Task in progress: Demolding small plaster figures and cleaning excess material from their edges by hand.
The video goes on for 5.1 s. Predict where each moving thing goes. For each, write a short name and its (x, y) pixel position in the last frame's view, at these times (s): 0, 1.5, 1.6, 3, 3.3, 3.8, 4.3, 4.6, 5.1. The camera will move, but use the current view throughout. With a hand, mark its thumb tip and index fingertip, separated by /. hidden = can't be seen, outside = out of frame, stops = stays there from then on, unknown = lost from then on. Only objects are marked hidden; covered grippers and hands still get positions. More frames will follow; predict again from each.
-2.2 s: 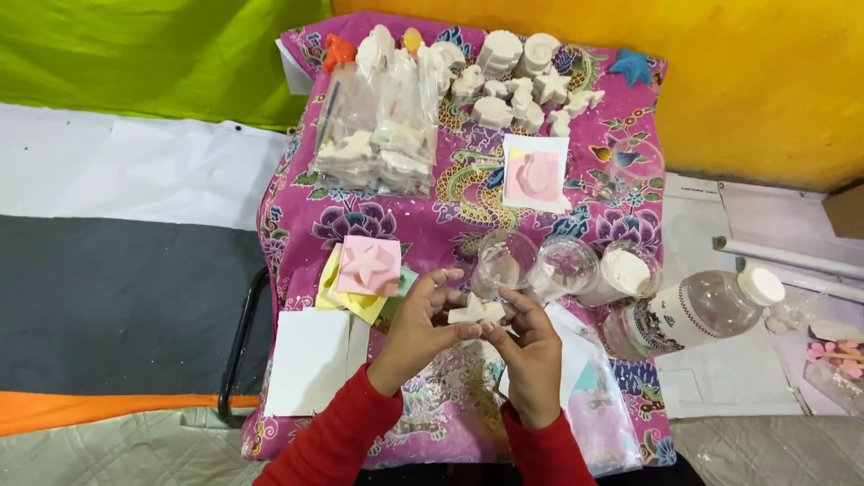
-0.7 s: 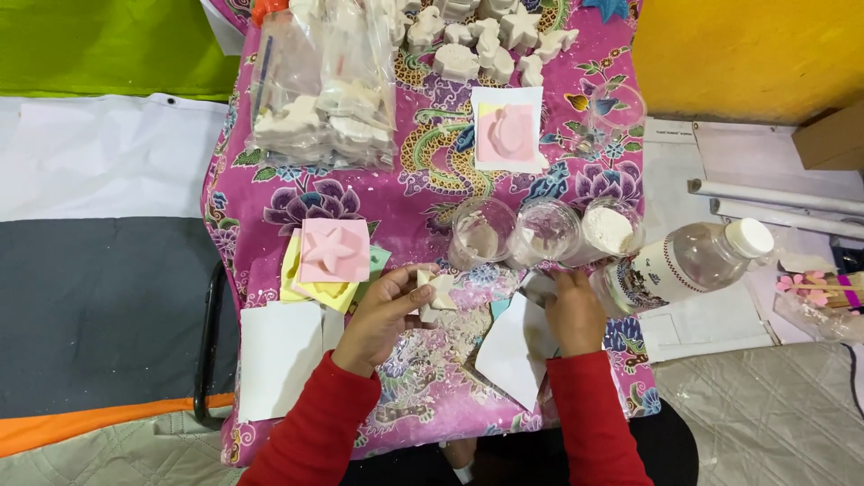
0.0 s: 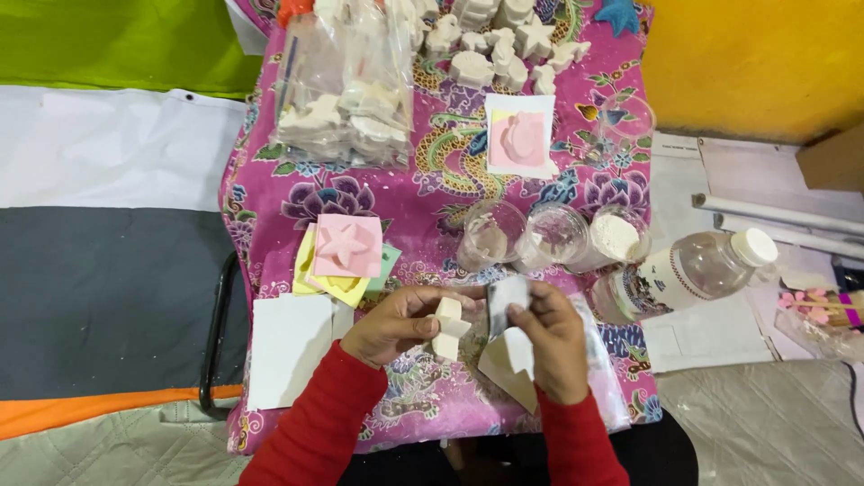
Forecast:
white plaster starfish: (450, 328) (457, 273) (453, 271) (445, 258) (466, 282) (465, 253) (589, 60) (579, 82) (578, 76)
small gray sandpaper piece: (508, 302) (499, 269) (510, 270) (464, 319) (475, 319) stops
left hand: (442, 328)/(474, 304) (456, 281)/(464, 242) (454, 281)/(460, 242) (451, 267)/(439, 231) (484, 301)/(465, 247) (477, 289)/(452, 232) (424, 255)/(413, 232) (413, 263)/(407, 242) (412, 267)/(407, 245)
right hand: (513, 311)/(518, 287) (491, 288)/(503, 277) (501, 293)/(511, 283) (467, 313)/(472, 303) (471, 275)/(477, 230) (476, 264)/(466, 229) (591, 49)/(587, 36) (584, 73)/(576, 61) (585, 65)/(580, 64)

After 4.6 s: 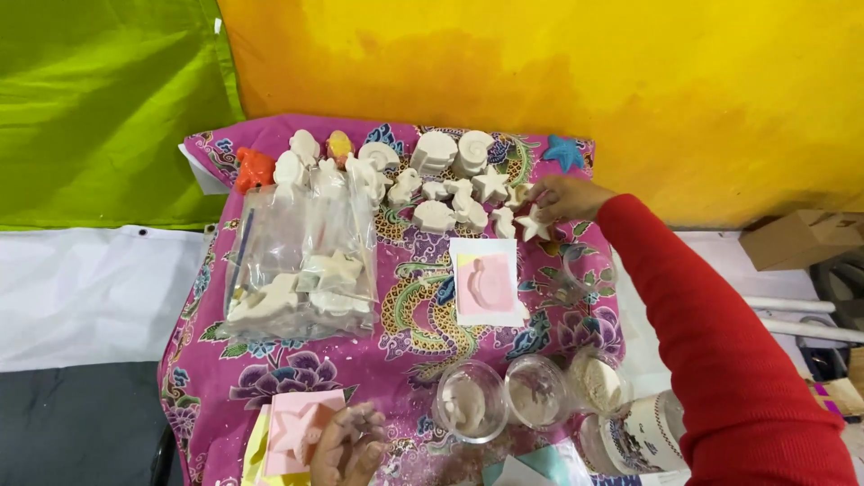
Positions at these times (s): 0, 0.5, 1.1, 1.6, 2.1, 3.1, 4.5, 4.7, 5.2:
white plaster starfish: (535, 224) (533, 217) (531, 221) (527, 216) (540, 277) (394, 448) (424, 463) (431, 476) outside
thin wooden stick: hidden hidden hidden hidden hidden hidden outside outside (446, 483)
left hand: (378, 442)/(371, 410) (377, 445)/(371, 412) (374, 444)/(370, 413) (372, 449)/(369, 413) (396, 467)/(380, 417) (393, 475)/(392, 429) outside/(429, 440) outside/(441, 436) outside/(447, 447)
right hand: (538, 218)/(529, 204) (537, 207)/(533, 205) (537, 214)/(532, 207) (533, 238)/(530, 209) (553, 307)/(542, 277) (488, 483)/(490, 466) outside/(520, 485) outside outside

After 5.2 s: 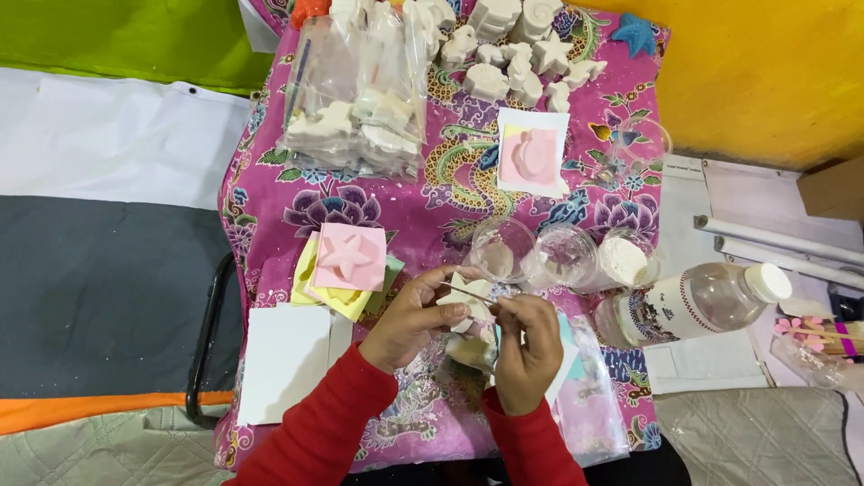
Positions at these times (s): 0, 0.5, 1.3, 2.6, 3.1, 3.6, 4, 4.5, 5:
white plaster starfish: (467, 301) (470, 299) (472, 305) (472, 309) (464, 306) (467, 314) (470, 317) stops
thin wooden stick: (478, 297) (495, 283) (481, 295) (479, 310) (492, 316) (484, 320) (487, 324) (474, 311) (484, 295)
left hand: (469, 310)/(480, 275) (469, 307)/(486, 282) (466, 309)/(482, 286) (465, 318)/(474, 289) (458, 313)/(468, 281) (462, 323)/(471, 291) (464, 321)/(474, 292) (468, 327)/(479, 296) (470, 324)/(476, 300)
right hand: (507, 310)/(500, 301) (522, 303)/(516, 294) (509, 312)/(503, 300) (511, 322)/(502, 316) (526, 320)/(518, 313) (515, 325)/(504, 315) (508, 326)/(500, 318) (505, 317)/(499, 309) (513, 307)/(508, 300)

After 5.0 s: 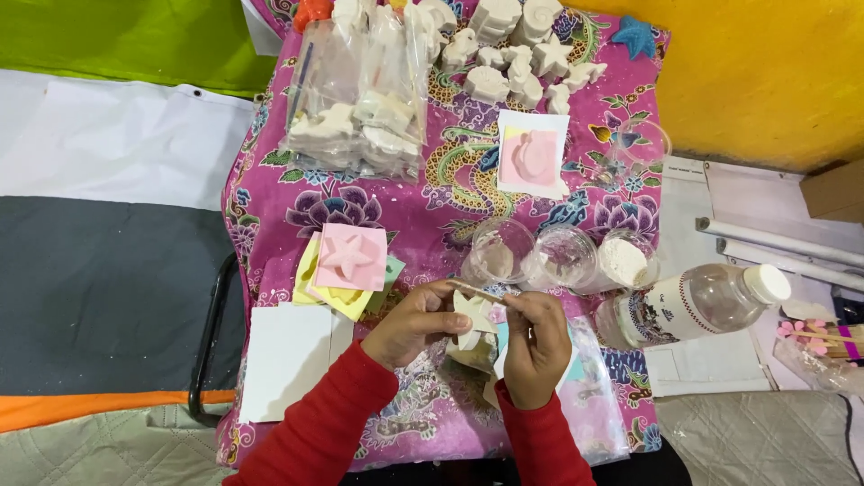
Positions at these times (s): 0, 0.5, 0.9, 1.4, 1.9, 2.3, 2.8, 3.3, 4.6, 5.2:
thin wooden stick: (483, 293) (470, 306) (491, 294) (490, 310) (484, 323) (487, 331) (476, 319) (468, 311) (479, 344) (481, 340)
right hand: (512, 305)/(507, 298) (502, 317)/(496, 308) (513, 307)/(510, 297) (515, 314)/(508, 306) (520, 316)/(509, 317) (520, 324)/(512, 324) (515, 317)/(506, 314) (504, 315)/(496, 309) (514, 324)/(503, 325) (521, 329)/(509, 329)

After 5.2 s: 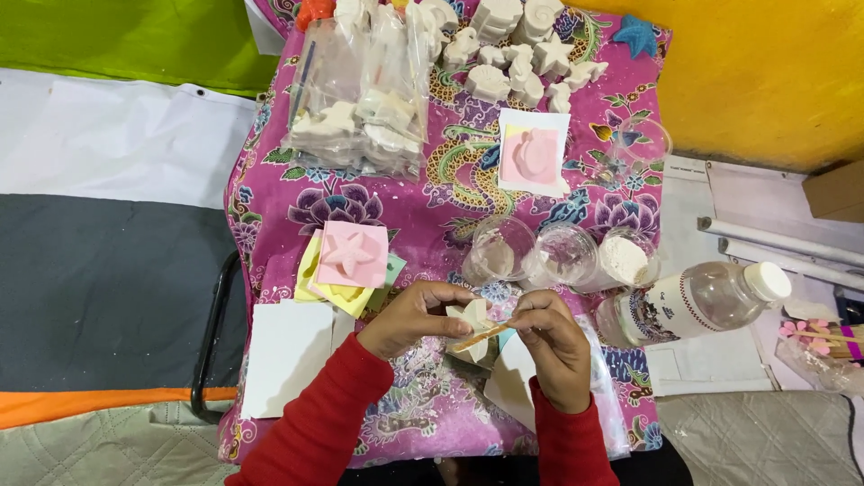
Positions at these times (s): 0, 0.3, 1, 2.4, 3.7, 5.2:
thin wooden stick: (483, 336) (494, 333) (471, 316) (477, 311) (485, 324) (486, 326)
right hand: (522, 325)/(511, 325) (528, 323)/(519, 324) (507, 309)/(499, 307) (512, 317)/(506, 308) (522, 318)/(514, 317) (519, 325)/(510, 325)

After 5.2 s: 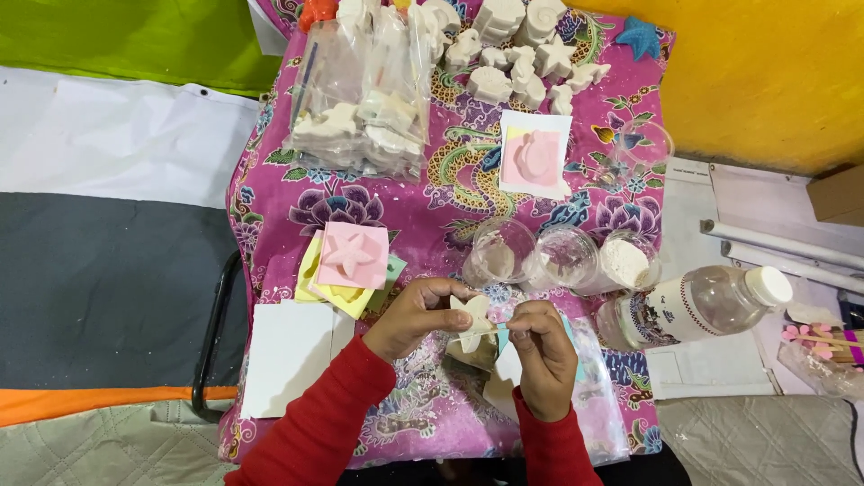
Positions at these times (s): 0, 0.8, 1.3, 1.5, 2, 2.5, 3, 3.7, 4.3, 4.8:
thin wooden stick: (486, 328) (479, 308) (490, 299) (475, 317) (488, 327) (479, 320) (501, 325) (489, 301) (489, 301) (499, 293)
left hand: (470, 320)/(480, 299) (473, 330)/(480, 314) (474, 337)/(486, 292) (477, 335)/(479, 305) (474, 324)/(477, 299) (478, 331)/(479, 304) (472, 320)/(476, 296) (473, 325)/(480, 299) (477, 325)/(481, 296) (478, 313)/(474, 281)
right hand: (520, 328)/(511, 327) (513, 309)/(502, 302) (520, 305)/(513, 300) (506, 307)/(496, 307) (521, 319)/(511, 322) (513, 320)/(503, 318) (532, 328)/(524, 317) (523, 309)/(515, 307) (522, 312)/(517, 310) (520, 317)/(522, 309)

